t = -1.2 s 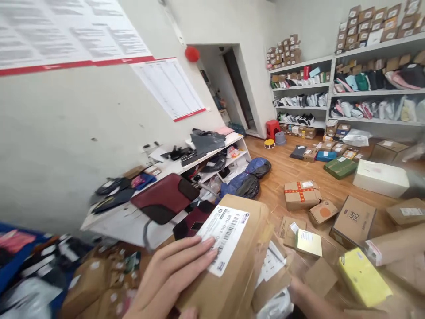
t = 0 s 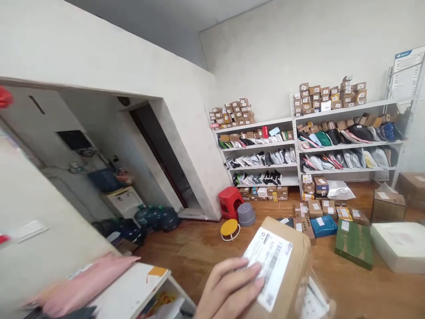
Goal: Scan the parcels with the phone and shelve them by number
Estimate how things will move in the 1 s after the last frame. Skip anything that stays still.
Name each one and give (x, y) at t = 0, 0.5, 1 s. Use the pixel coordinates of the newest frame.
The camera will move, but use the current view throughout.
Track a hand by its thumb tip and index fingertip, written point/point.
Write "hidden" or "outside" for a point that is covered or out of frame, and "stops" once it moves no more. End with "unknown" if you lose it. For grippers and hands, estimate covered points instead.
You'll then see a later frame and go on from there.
small brown cardboard box with barcode label: hidden (264, 170) (251, 159)

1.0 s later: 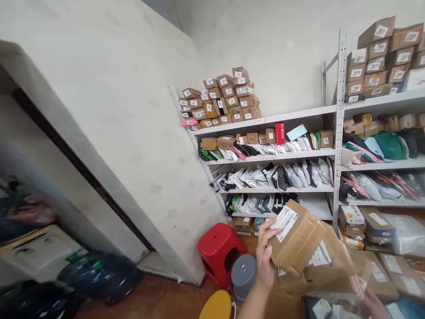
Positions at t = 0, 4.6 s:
small brown cardboard box with barcode label: (294, 236) (280, 167)

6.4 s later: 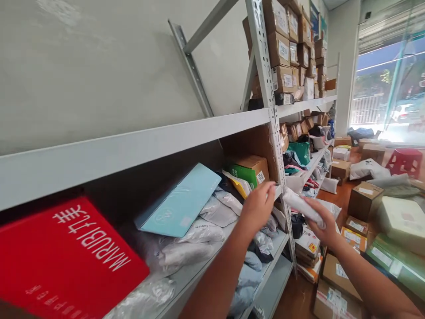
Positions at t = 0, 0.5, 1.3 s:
small white plastic mailer: (302, 206) (280, 171) (233, 175)
left hand: (273, 187)/(277, 187) (241, 197)/(245, 194) (236, 194)/(235, 194)
right hand: (306, 216)/(302, 202) (287, 176)/(288, 171) (243, 180)/(233, 173)

